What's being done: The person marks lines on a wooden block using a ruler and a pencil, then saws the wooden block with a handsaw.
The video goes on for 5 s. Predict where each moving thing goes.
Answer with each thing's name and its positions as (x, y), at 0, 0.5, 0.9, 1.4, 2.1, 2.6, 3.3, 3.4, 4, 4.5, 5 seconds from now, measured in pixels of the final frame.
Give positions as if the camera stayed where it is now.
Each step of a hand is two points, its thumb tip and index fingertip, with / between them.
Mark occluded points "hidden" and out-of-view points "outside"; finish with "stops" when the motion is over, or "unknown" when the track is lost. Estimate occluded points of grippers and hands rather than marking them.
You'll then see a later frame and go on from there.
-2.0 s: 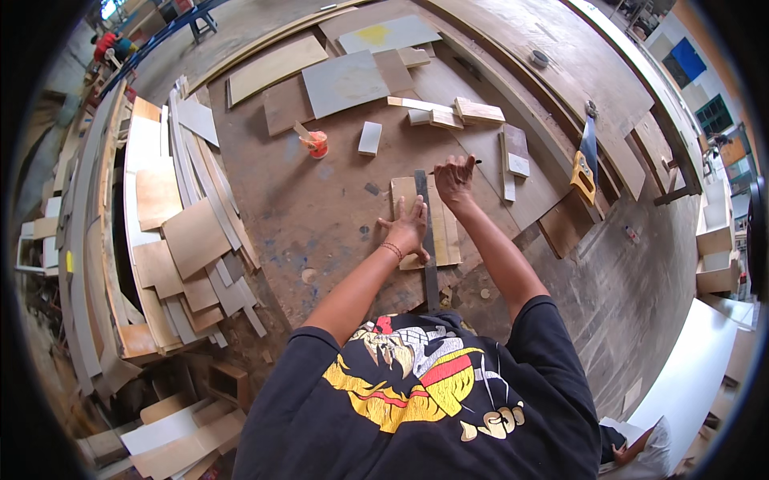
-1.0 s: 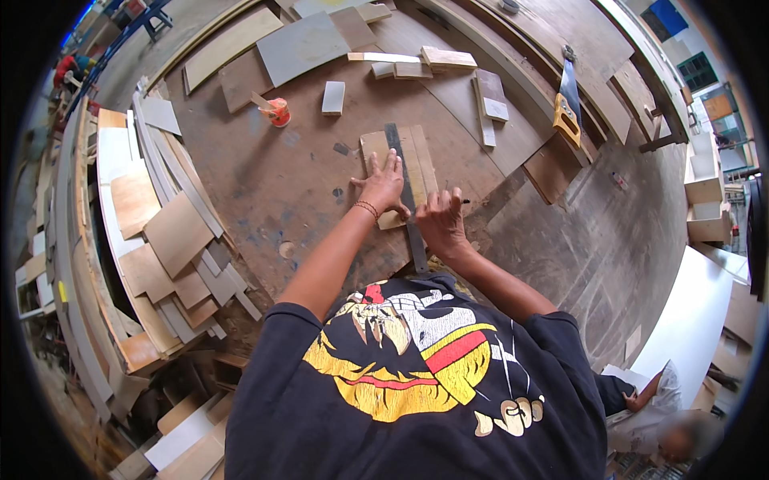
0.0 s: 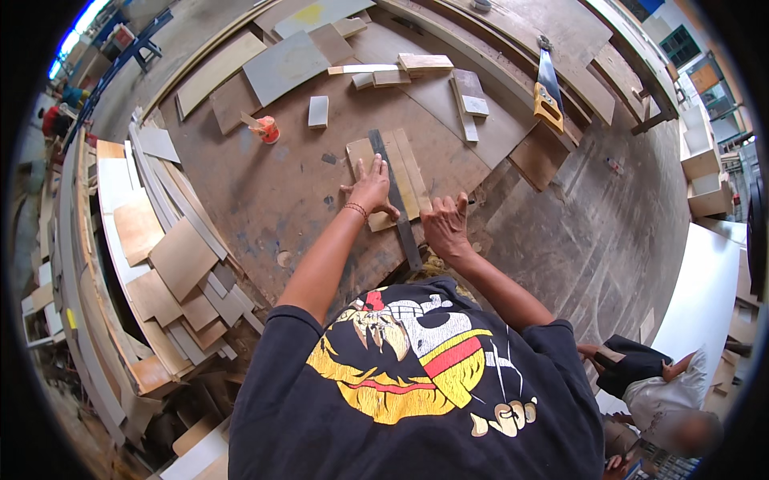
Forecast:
dark pencil: (448, 210) (438, 212) (436, 219) (440, 238) (418, 193) (421, 201) (413, 175) (416, 165) (397, 161) (417, 219) (434, 237)
right hand: (428, 216)/(429, 220) (431, 210)/(426, 212) (424, 214)/(421, 207) (427, 229)/(426, 229) (401, 182)/(401, 182) (405, 189)/(405, 190) (397, 167)/(400, 170) (399, 157)/(402, 161) (383, 155)/(383, 157) (397, 217)/(403, 218) (417, 238)/(419, 237)

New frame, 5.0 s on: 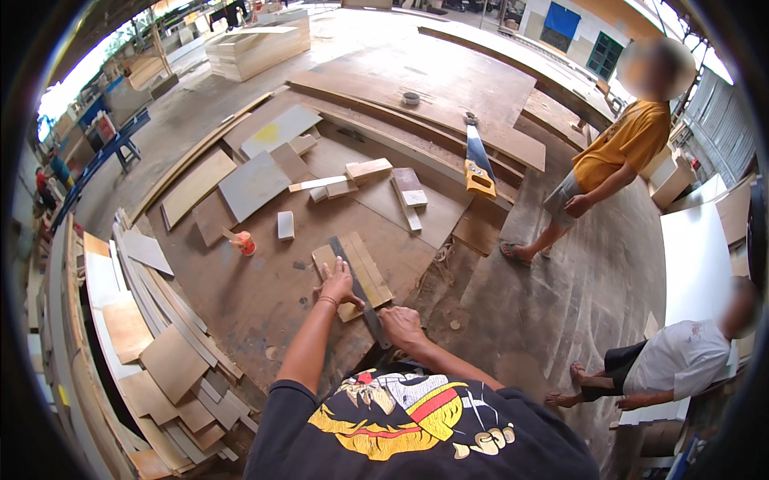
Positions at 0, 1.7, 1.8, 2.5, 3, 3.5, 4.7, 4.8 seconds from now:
marked plywood board: (352, 275) (352, 275) (352, 275) (351, 273) (353, 272) (351, 276) (377, 247) (389, 235)
steel ruler: (359, 292) (383, 254) (382, 254) (379, 231) (381, 221) (376, 209) stops
dark pencil: (400, 318) (395, 286) (392, 285) (390, 255) (386, 243) stops
left hand: (361, 308)/(345, 261) (380, 281)/(378, 278) (380, 282)/(376, 278) (381, 287)/(336, 263) (366, 278)/(327, 265) (344, 277)/(315, 278) (360, 245)/(358, 258) (372, 232)/(368, 245)
right hand: (385, 322)/(388, 321) (382, 290)/(386, 293) (382, 290)/(385, 293) (384, 261)/(389, 252) (387, 255)/(388, 241) (372, 270)/(378, 259) (403, 230)/(398, 242) (415, 221)/(410, 236)

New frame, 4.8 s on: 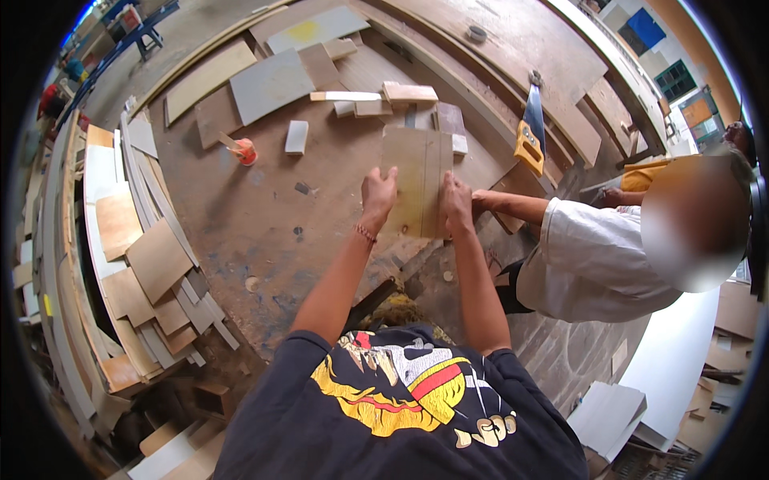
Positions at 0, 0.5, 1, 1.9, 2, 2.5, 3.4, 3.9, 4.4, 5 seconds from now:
marked plywood board: (416, 182) (459, 168) (449, 155) (362, 225) (349, 236) (352, 300) (327, 302) (318, 302) (327, 299) (327, 296)
yellow-handled handsaw: (531, 130) (532, 134) (529, 133) (413, 152) (393, 169) (387, 272) (359, 295) (351, 298) (351, 326) (350, 353)
left hand: (396, 170)/(387, 183) (437, 155)/(430, 163) (432, 147)/(422, 155) (337, 206)/(332, 212) (330, 216)/(329, 224) (339, 275)/(334, 283) (323, 277)/(309, 271) (334, 293)/(316, 263) (344, 309)/(326, 274) (345, 294)/(326, 269)
right hand: (448, 172)/(437, 186) (518, 162)/(534, 155) (514, 156)/(522, 151) (408, 210)/(410, 216) (383, 234)/(389, 238) (383, 335)/(394, 336) (365, 350)/(368, 350) (345, 347)/(349, 350) (342, 373)/(350, 373) (342, 398)/(348, 400)

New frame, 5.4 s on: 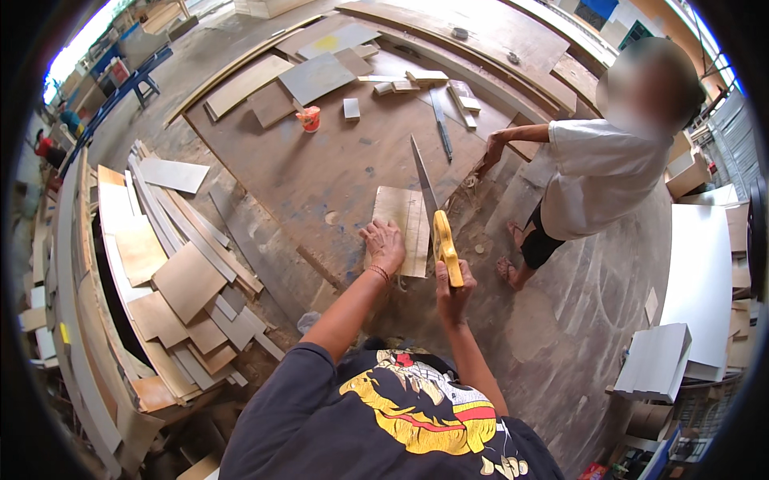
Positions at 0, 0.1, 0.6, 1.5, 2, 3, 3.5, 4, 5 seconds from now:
marked plywood board: (399, 230) (400, 230) (397, 232) (381, 216) (348, 188) (369, 218) (339, 182) (324, 185) (334, 205)
yellow-handled handsaw: (439, 217) (436, 213) (434, 211) (418, 185) (409, 165) (396, 137) stops
left hand: (400, 237)/(388, 226) (393, 229)/(383, 214) (396, 236)/(384, 186) (377, 216)/(357, 177) (383, 109)/(381, 103) (393, 195)/(346, 171) (357, 159)/(302, 151) (342, 160)/(285, 160) (349, 179)/(292, 175)
right hand: (443, 262)/(446, 267) (439, 256)/(443, 261) (435, 254)/(437, 262) (426, 225)/(427, 233) (431, 192)/(428, 199) (389, 185)/(406, 166) (366, 147)/(373, 131) (350, 144)/(349, 133) (364, 211)/(341, 169)

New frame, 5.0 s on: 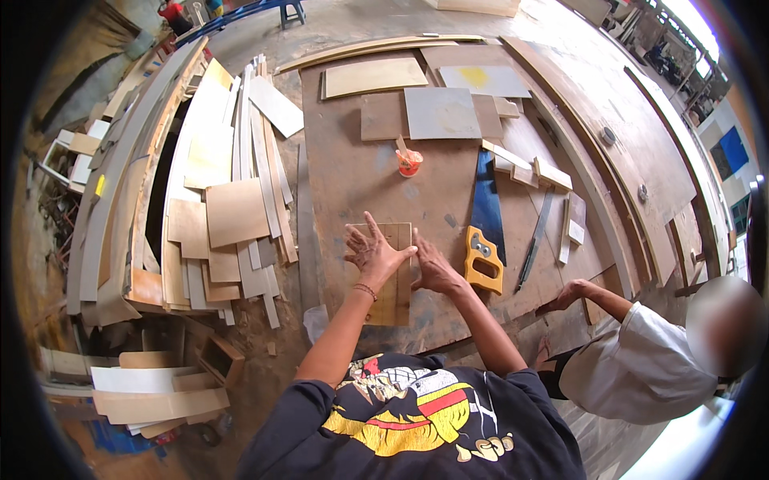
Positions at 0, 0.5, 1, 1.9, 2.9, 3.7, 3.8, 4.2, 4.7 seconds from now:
marked plywood board: (382, 272) (383, 277) (394, 275) (411, 270) (408, 276) stops
yellow-handled handsaw: (485, 226) (485, 226) (485, 226) (485, 226) (480, 234) (444, 267) stops
left hand: (414, 250)/(362, 212) (393, 246)/(344, 224) (380, 259)/(371, 260) (390, 268)/(384, 264) (424, 245)/(417, 225) (421, 244)/(418, 225) stops
right hand: (411, 284)/(414, 232) (406, 269)/(416, 260) (415, 264)/(417, 261) (430, 253)/(437, 249) (463, 274)/(474, 276) (443, 316)/(449, 321) stops

